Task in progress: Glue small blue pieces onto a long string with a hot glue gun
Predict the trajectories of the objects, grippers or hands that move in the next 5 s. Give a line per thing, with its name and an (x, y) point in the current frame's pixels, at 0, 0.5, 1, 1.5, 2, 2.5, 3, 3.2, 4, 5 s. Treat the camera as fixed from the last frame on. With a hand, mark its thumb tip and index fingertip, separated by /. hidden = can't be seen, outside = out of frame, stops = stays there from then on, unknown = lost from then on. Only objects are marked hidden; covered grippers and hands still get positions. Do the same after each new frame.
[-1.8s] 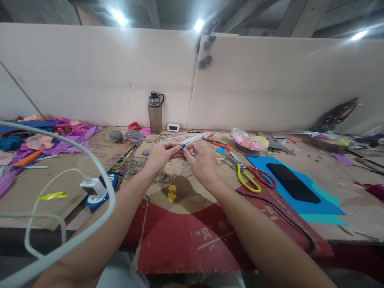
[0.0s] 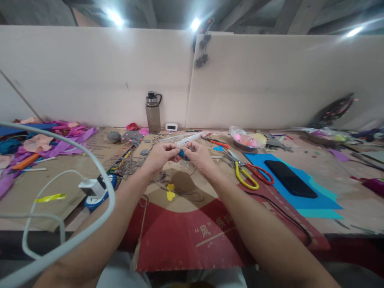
small blue piece: (181, 153) (182, 154) (181, 154) (178, 154) (169, 146) (151, 138) (150, 135) (162, 137) (173, 147) (176, 152)
left hand: (182, 150)/(181, 152) (182, 151)/(183, 152) (182, 151)/(182, 154) (179, 151)/(178, 152) (168, 144)/(168, 145) (149, 136)/(147, 138) (147, 133)/(145, 136) (160, 138)/(160, 137) (171, 145)/(170, 145) (176, 149)/(175, 150)
right hand: (182, 148)/(184, 150) (181, 148)/(184, 150) (182, 150)/(183, 151) (181, 150)/(181, 149) (180, 151)/(179, 156) (184, 146)/(180, 152) (193, 166)/(189, 174) (181, 172)/(184, 178) (175, 156)/(172, 155) (181, 153)/(180, 160)

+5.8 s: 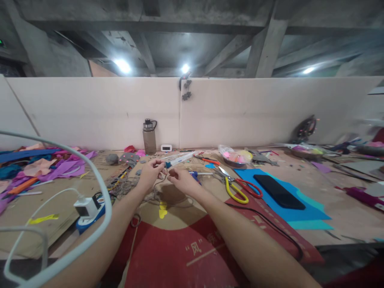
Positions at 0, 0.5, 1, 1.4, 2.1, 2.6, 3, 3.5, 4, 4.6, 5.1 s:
blue hot glue gun: (193, 174) (186, 175) (191, 160) (179, 156) (173, 161) stops
small blue piece: (168, 165) (157, 159) stops
left hand: (167, 163)/(165, 164) (155, 157)/(152, 160) (154, 157)/(153, 158) stops
right hand: (169, 175)/(169, 175) (190, 179)/(192, 180) (190, 170)/(190, 169) (179, 168)/(176, 160) (174, 170)/(173, 165) (175, 171)/(174, 166) (175, 171)/(173, 166) (174, 170)/(173, 166) (174, 170)/(173, 165) stops

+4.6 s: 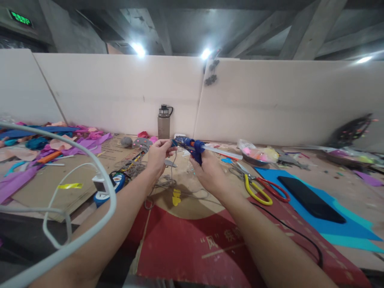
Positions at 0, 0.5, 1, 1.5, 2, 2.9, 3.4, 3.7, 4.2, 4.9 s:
blue hot glue gun: (192, 147) (192, 147) (192, 146) (207, 149) (201, 163) hidden hidden hidden hidden hidden
small blue piece: (175, 143) (175, 143) (174, 142) (175, 142) (182, 147) (191, 152) stops
left hand: (173, 140)/(170, 142) (173, 140)/(171, 142) (173, 140)/(170, 142) (171, 141)/(171, 142) (179, 147)/(180, 147) (189, 151)/(189, 151) stops
right hand: (193, 157)/(190, 151) (192, 157)/(191, 149) (193, 157)/(190, 150) (202, 159)/(203, 158) (204, 159)/(210, 163) (194, 153)/(195, 153) (195, 152)/(196, 153) (194, 153)/(194, 155) (194, 152)/(194, 158) (194, 152)/(196, 150)

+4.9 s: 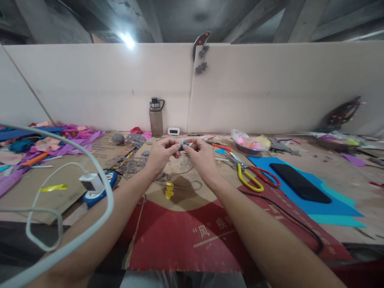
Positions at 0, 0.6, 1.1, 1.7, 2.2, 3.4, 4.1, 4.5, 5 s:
blue hot glue gun: hidden hidden hidden (193, 160) (198, 158) (183, 140) stops
small blue piece: (181, 147) (185, 146) (177, 146) (155, 137) (163, 138) (163, 141) stops
left hand: (181, 145)/(181, 146) (185, 146)/(183, 145) (178, 141)/(175, 144) (153, 135)/(152, 137) (162, 135)/(160, 137) (162, 139)/(162, 142) stops
right hand: (184, 145)/(186, 143) (186, 145)/(185, 147) (182, 149)/(184, 148) (184, 149)/(186, 156) (200, 158)/(205, 162) (184, 152)/(182, 145) stops

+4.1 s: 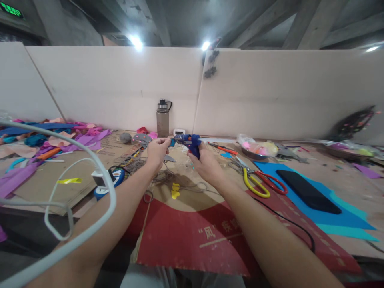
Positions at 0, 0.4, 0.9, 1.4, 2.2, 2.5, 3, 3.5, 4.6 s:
blue hot glue gun: (191, 142) (191, 141) (193, 140) (193, 141) (194, 141) (194, 141) (205, 153) (197, 157) (197, 157)
small blue piece: (173, 142) (173, 142) (173, 142) (173, 142) (173, 143) (173, 142) (180, 143) (188, 145) (189, 150)
left hand: (171, 140)/(171, 143) (171, 139)/(171, 143) (171, 140)/(172, 143) (171, 139)/(171, 142) (171, 140)/(172, 142) (172, 140)/(171, 142) (179, 140)/(178, 143) (184, 145)/(185, 145) (192, 147)/(187, 149)

